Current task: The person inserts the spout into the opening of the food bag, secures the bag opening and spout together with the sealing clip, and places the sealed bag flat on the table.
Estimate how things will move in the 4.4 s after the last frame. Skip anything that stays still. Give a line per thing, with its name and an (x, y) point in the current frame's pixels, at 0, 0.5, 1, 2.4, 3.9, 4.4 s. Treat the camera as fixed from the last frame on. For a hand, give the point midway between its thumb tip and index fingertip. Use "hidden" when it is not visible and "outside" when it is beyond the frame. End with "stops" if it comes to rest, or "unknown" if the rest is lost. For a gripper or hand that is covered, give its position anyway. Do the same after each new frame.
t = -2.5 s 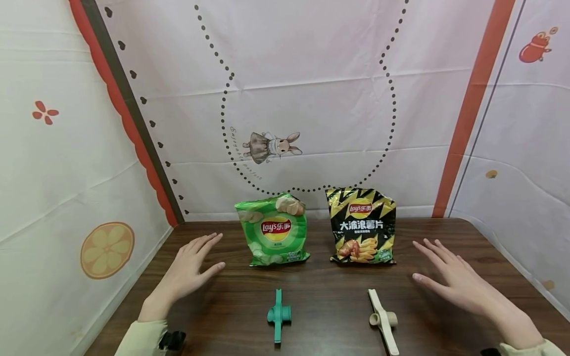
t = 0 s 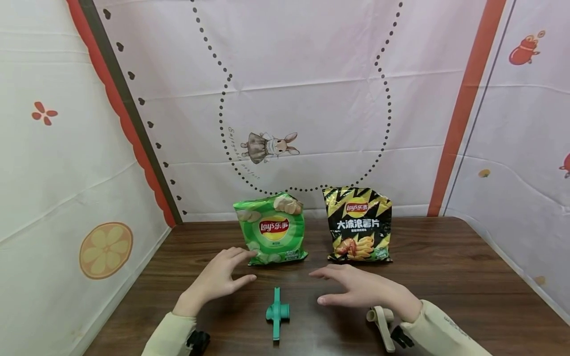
teal sealing clip: (276, 313) (276, 313) (276, 313) (278, 316) (283, 304) (284, 291)
teal capped spout: (283, 311) (283, 311) (283, 311) (283, 312) (288, 300) (288, 287)
left hand: (253, 267) (257, 268) (258, 267) (259, 269) (264, 272) (266, 273)
right hand: (311, 288) (297, 296) (285, 301) (280, 315) (284, 301) (284, 288)

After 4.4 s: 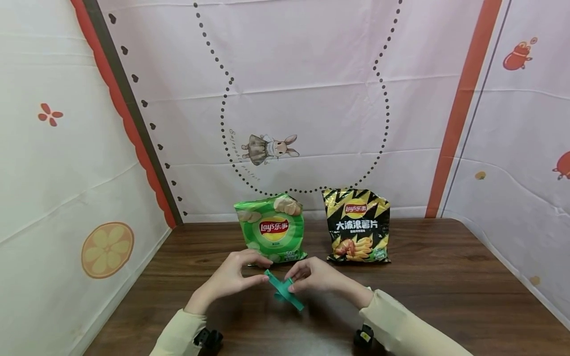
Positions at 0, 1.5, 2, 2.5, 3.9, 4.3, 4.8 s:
teal sealing clip: (284, 290) (284, 271) (283, 270) (280, 267) stops
teal capped spout: (288, 286) (291, 266) (289, 263) (287, 261) stops
left hand: (266, 273) (267, 272) (265, 268) (263, 266) (258, 263) (257, 264) (257, 268)
right hand: (283, 287) (285, 265) (287, 260) stops

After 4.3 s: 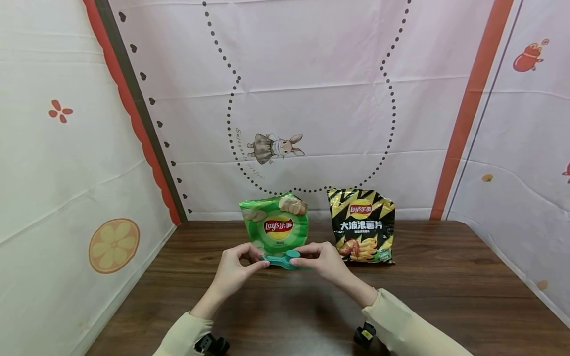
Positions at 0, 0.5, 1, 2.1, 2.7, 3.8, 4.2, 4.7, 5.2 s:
teal sealing clip: (284, 263) (284, 265) (285, 267) (287, 270) (288, 272) (284, 278) (283, 279) (283, 280) (283, 283)
teal capped spout: (291, 257) (292, 257) (293, 257) (293, 258) (293, 259) (290, 265) (288, 268) stops
left hand: (261, 262) (261, 267) (264, 272) (267, 274) (268, 277) (264, 267) stops
right hand: (287, 258) (289, 258) (290, 258) (289, 258) (290, 260) (286, 266) stops

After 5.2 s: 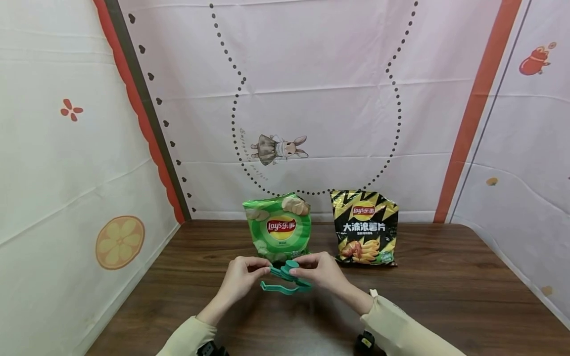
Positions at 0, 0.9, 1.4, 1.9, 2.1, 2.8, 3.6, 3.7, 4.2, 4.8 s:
teal sealing clip: (285, 283) (282, 304) (282, 308) stops
teal capped spout: (290, 269) (291, 266) (294, 260) (297, 256) (297, 256) (301, 252) (305, 246) (305, 246) (307, 242) (310, 240)
left hand: (267, 270) (264, 287) (264, 293) (263, 298) (262, 300) (252, 271) (239, 224) (239, 220) (245, 205) (250, 210)
right hand: (287, 269) (290, 263) (293, 258) (297, 254) (297, 254) (300, 250) (305, 245) (306, 245) (307, 241) (310, 239)

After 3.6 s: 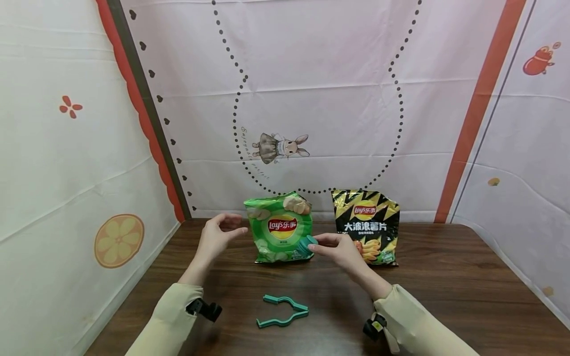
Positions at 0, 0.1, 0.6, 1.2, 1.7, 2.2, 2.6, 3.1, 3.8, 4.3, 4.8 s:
teal capped spout: (306, 245) (306, 245) (309, 242) (312, 240) (317, 228) (318, 214) (320, 202) (315, 202) (310, 201) stops
left hand: (240, 223) (240, 219) (246, 204) (252, 209) (251, 212) (250, 215) stops
right hand: (307, 244) (307, 244) (308, 240) (311, 239) (318, 227) (319, 212) (322, 199) (317, 200) (310, 199) stops

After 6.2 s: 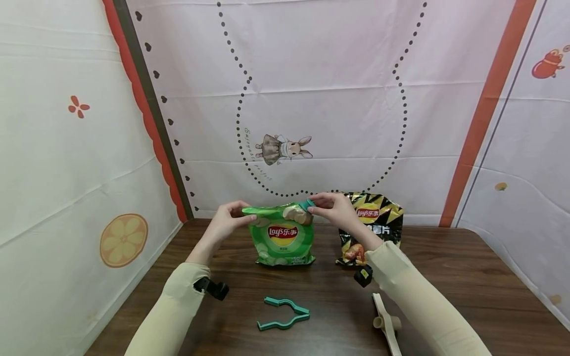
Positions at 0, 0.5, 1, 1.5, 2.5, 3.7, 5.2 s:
left hand: (252, 215) (268, 205) (281, 210) (287, 211) stops
right hand: (305, 205) (306, 205) (307, 204) (306, 205) (304, 205) (303, 206) (318, 220)

